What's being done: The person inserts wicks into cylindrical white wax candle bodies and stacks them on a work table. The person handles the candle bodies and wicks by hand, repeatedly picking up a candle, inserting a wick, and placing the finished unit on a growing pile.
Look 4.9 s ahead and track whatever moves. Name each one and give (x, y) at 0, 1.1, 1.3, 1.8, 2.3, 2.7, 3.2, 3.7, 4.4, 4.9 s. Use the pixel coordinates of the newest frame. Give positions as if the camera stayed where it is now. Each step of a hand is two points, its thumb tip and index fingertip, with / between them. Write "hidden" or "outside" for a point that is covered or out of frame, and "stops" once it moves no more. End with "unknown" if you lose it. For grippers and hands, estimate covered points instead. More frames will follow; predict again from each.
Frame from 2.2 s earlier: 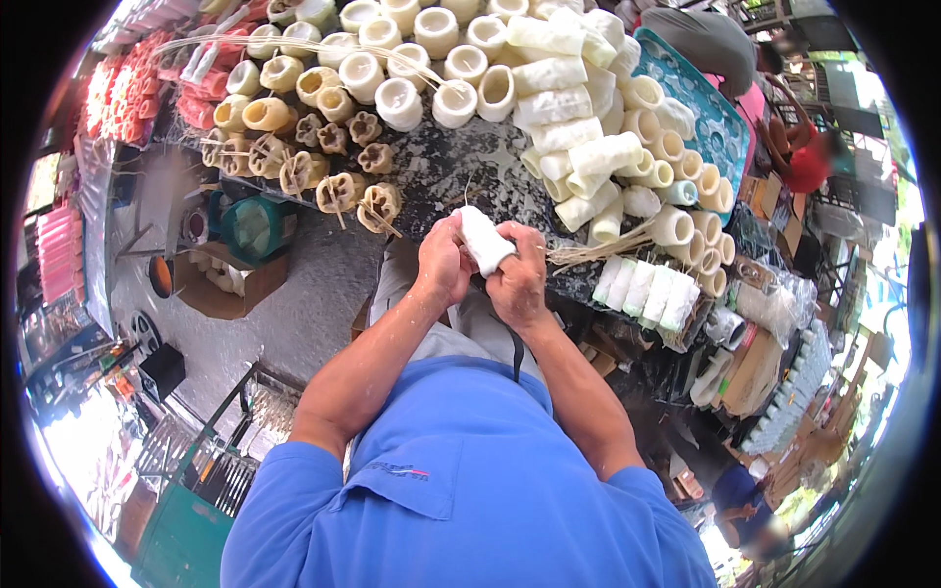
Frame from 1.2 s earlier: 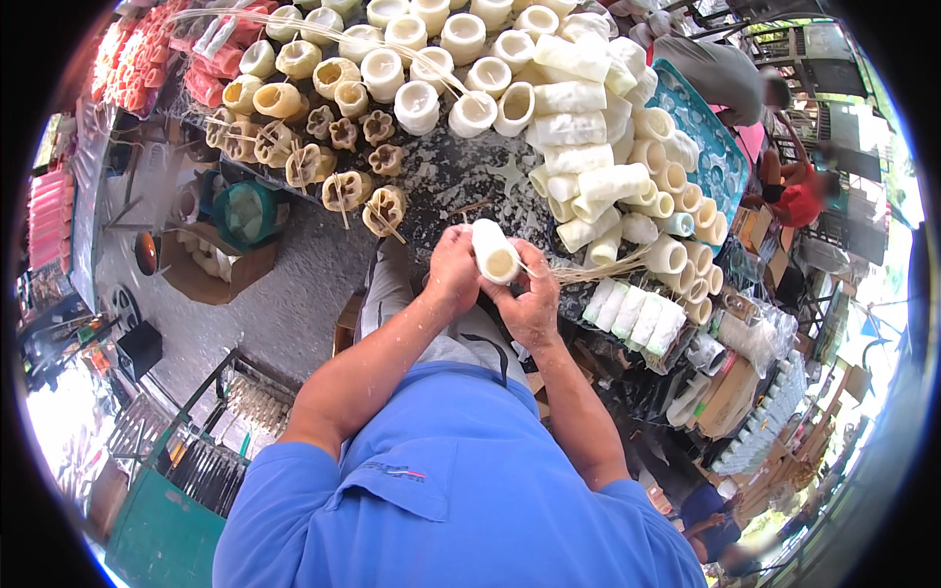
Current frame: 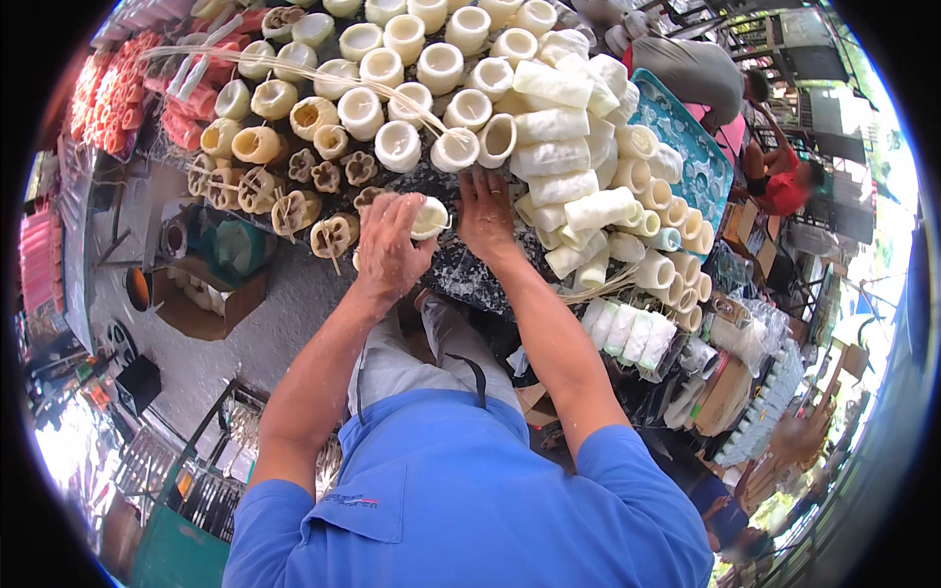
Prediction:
white hollow candle cylinder: (426, 218) (434, 183) stops
white hollow candle cylinder: (600, 209) (600, 209) (600, 209) (600, 209) (600, 209) (600, 209) (600, 209) (600, 209) (490, 291) (495, 295)
thin pale wick: hidden hidden hidden hidden (584, 301) (584, 300) (553, 304) (607, 289) (581, 256) (563, 253)
left hand: (428, 233)/(423, 197) (443, 240)/(442, 206) (498, 306)/(507, 280) (553, 309)/(553, 298) (560, 304)/(556, 302) (542, 310)/(534, 310) (549, 313)/(538, 307) (581, 234)/(587, 205) (496, 248)/(485, 247) (514, 308)/(507, 288)
right hand: (463, 200)/(467, 178) (552, 295)/(549, 301) (571, 286)/(568, 294) (575, 298)/(571, 302) (608, 292)/(603, 293) (635, 294)/(631, 293) (559, 298)/(555, 296) (601, 297)/(600, 293) (583, 255)/(569, 263) (582, 248)/(580, 250)

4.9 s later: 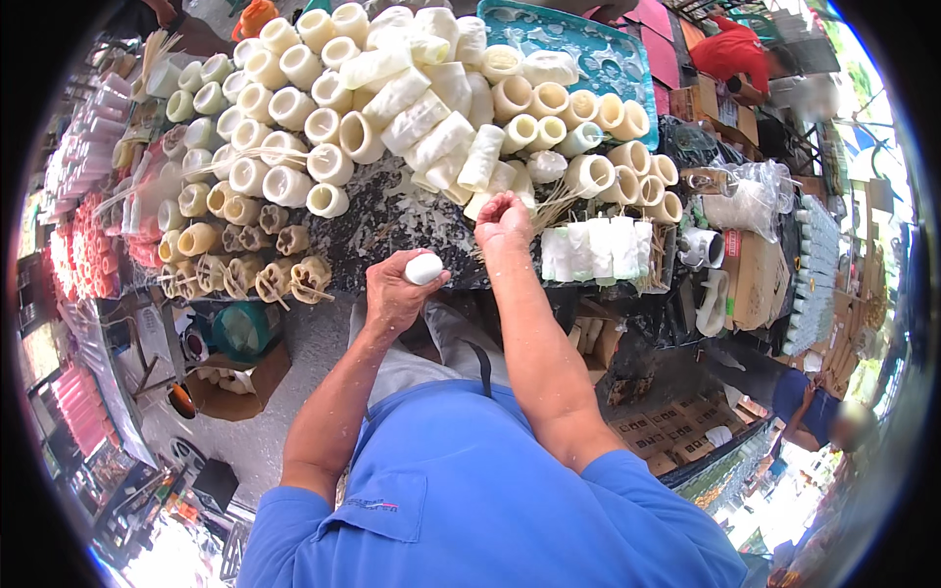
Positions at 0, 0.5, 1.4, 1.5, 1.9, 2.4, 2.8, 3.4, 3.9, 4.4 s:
white hollow candle cylinder: (422, 270) (419, 270) (426, 263) (427, 262) (431, 267) (428, 275) (416, 264) (407, 252) (412, 265) (408, 258)
thin pale wick: (493, 203) (451, 245) (447, 227) (449, 224) (453, 236) (440, 218) (401, 204) hidden hidden hidden
left hand: (447, 276)/(434, 259) (438, 276)/(428, 259) (444, 272)/(431, 246) (442, 270)/(429, 244) (449, 282)/(434, 234) (448, 280)/(425, 256) (389, 226)/(408, 232) (394, 231)/(412, 228) (397, 235)/(409, 243) (387, 236)/(406, 241)
right hand: (510, 190)/(507, 192) (446, 256)/(441, 251) (432, 259)/(436, 255) (434, 261)/(437, 256) (440, 264)/(439, 259) (441, 257)/(434, 252) (473, 252)/(467, 243) (419, 261)/(422, 261) (420, 275)/(422, 275) (411, 268)/(418, 270)

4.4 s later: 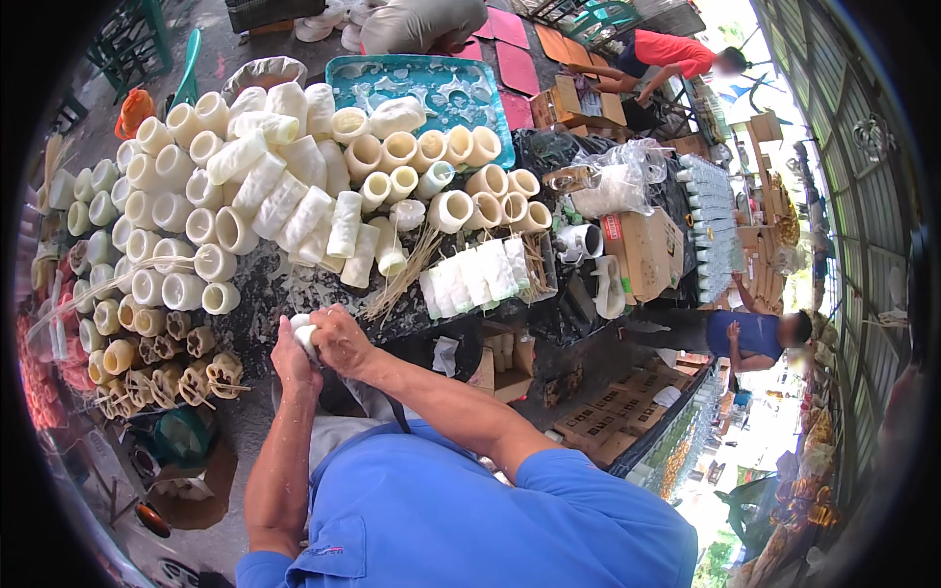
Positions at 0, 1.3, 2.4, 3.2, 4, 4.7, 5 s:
white hollow candle cylinder: (304, 334) (326, 321) (312, 347) (322, 338) (323, 326) (329, 324) (315, 295)
left hand: (281, 317)/(300, 317) (303, 319)/(314, 318) (337, 358)/(290, 303) (346, 353)/(305, 292) (346, 339)/(321, 301) (347, 337)/(328, 309) (282, 278)/(300, 274)
right hand: (309, 343)/(316, 343) (334, 332)/(334, 325) (337, 329)/(330, 322) (351, 329)/(345, 325) (347, 315)/(348, 312) (360, 315)/(349, 301) (363, 304)/(364, 285)

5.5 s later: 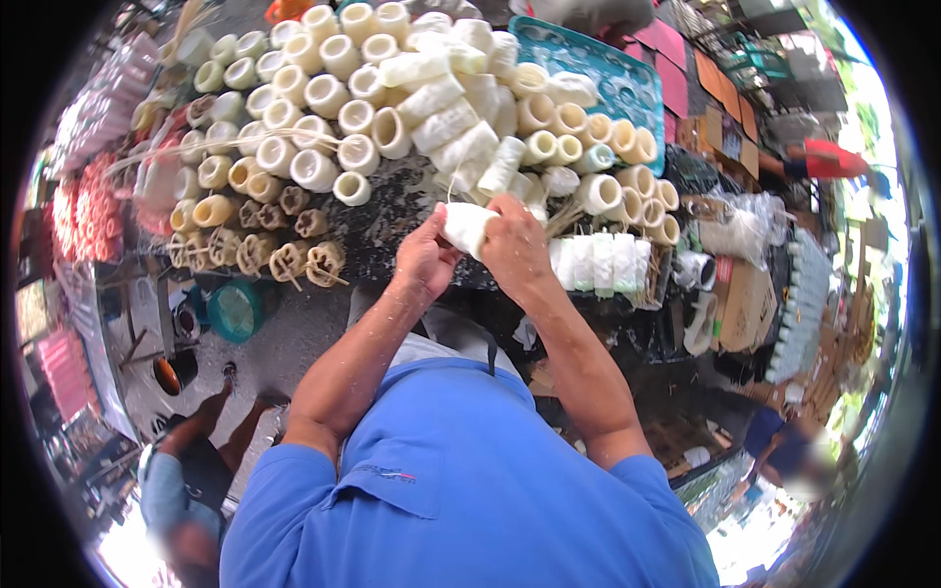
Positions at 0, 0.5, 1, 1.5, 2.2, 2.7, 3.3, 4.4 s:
white hollow candle cylinder: (469, 229) (456, 247) (461, 251) (468, 257) (461, 256) (427, 250) (432, 260) (340, 217)
thin pale wick: (450, 190) (445, 201) (434, 210) (428, 223) (404, 208) (386, 197) (465, 286) hidden
left hand: (436, 205)/(453, 209) (434, 231)/(454, 233) (439, 236)/(464, 241) (448, 238)/(470, 244) (443, 237)/(458, 243) (413, 224)/(412, 204) (407, 236)/(410, 237) (336, 229)/(335, 215)
right hand: (483, 232)/(485, 227) (466, 256)/(461, 241) (473, 263)/(466, 247) (479, 263)/(471, 245) (463, 258)/(465, 242) (469, 287)/(462, 281) (460, 301)/(481, 252) (357, 233)/(360, 214)

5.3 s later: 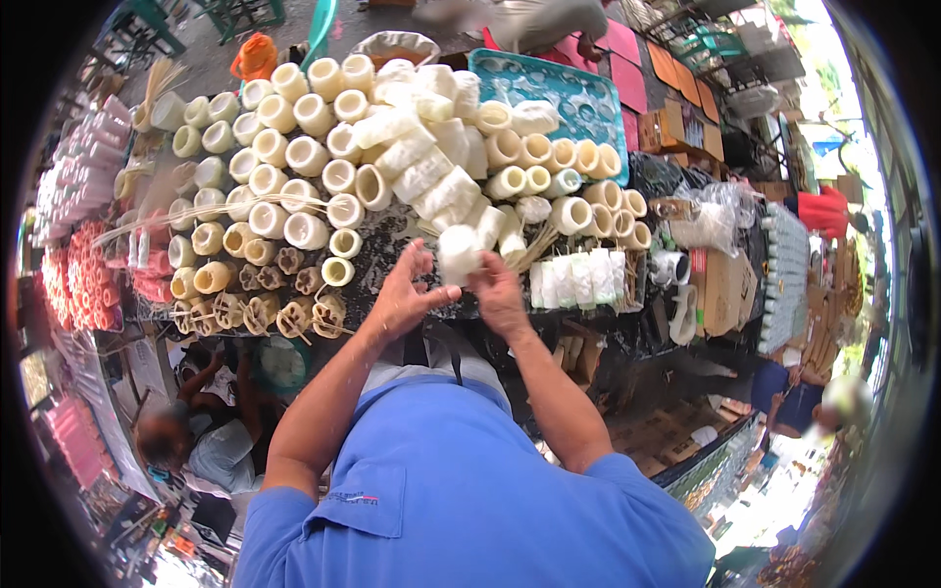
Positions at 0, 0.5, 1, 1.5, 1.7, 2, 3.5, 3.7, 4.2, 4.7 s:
white hollow candle cylinder: (459, 254) (428, 267) (469, 279) (450, 286) (441, 294) (434, 284) hidden (449, 285) (458, 290) (456, 291)
thin pale wick: hidden hidden (502, 245) (501, 238) (492, 247) hidden (503, 262) (555, 237) hidden hidden
left hand: (448, 287)/(429, 253) (446, 286)/(429, 260) (464, 294)/(471, 262) (450, 303)/(452, 271) (438, 309)/(443, 280) (437, 304)/(439, 274) (467, 297)/(459, 295) (463, 299)/(455, 275) (458, 305)/(460, 278) (456, 310)/(459, 276)
right hand: (466, 274)/(463, 256) (499, 260)/(505, 265) (499, 235)/(494, 237) (530, 223)/(524, 224) (539, 218)/(535, 222) (533, 255)/(537, 260) (550, 232)/(538, 229) (569, 223)/(562, 215) (500, 294)/(501, 282) (486, 299)/(485, 294)

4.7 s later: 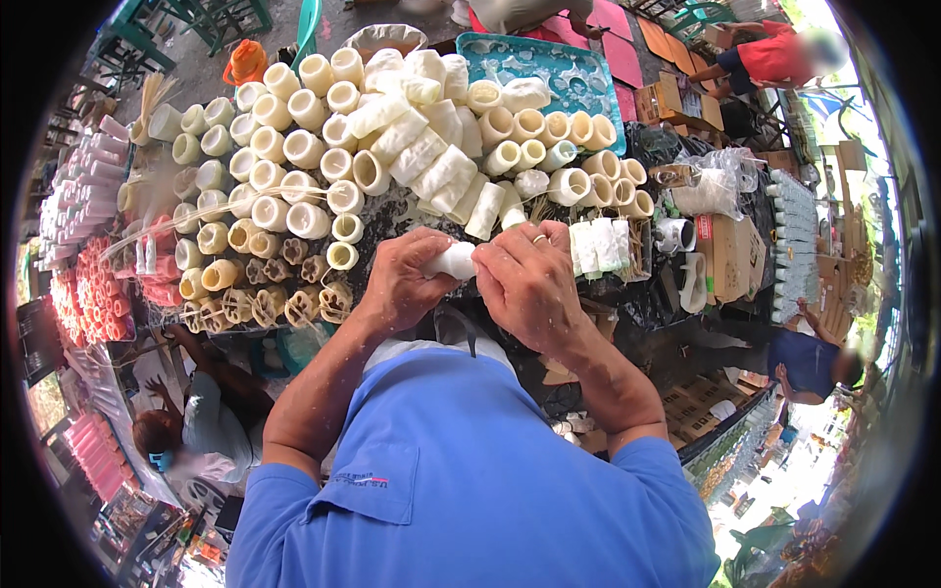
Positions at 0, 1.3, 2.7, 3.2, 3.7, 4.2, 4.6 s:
white hollow candle cylinder: (454, 260) (457, 261) (400, 223) (420, 222) (420, 223) (441, 241) (436, 255)
left hand: (457, 282)/(458, 247) (464, 283)/(464, 238) (370, 189)/(394, 194) (395, 196)/(411, 200) (389, 203)/(416, 207) (411, 221)/(411, 208) (412, 243)/(408, 232)
right hand: (485, 266)/(483, 261) (485, 265)/(484, 263) (433, 267)/(438, 251) (430, 233)/(428, 224) (420, 234)/(414, 218) (459, 270)/(456, 259) (477, 291)/(481, 266)

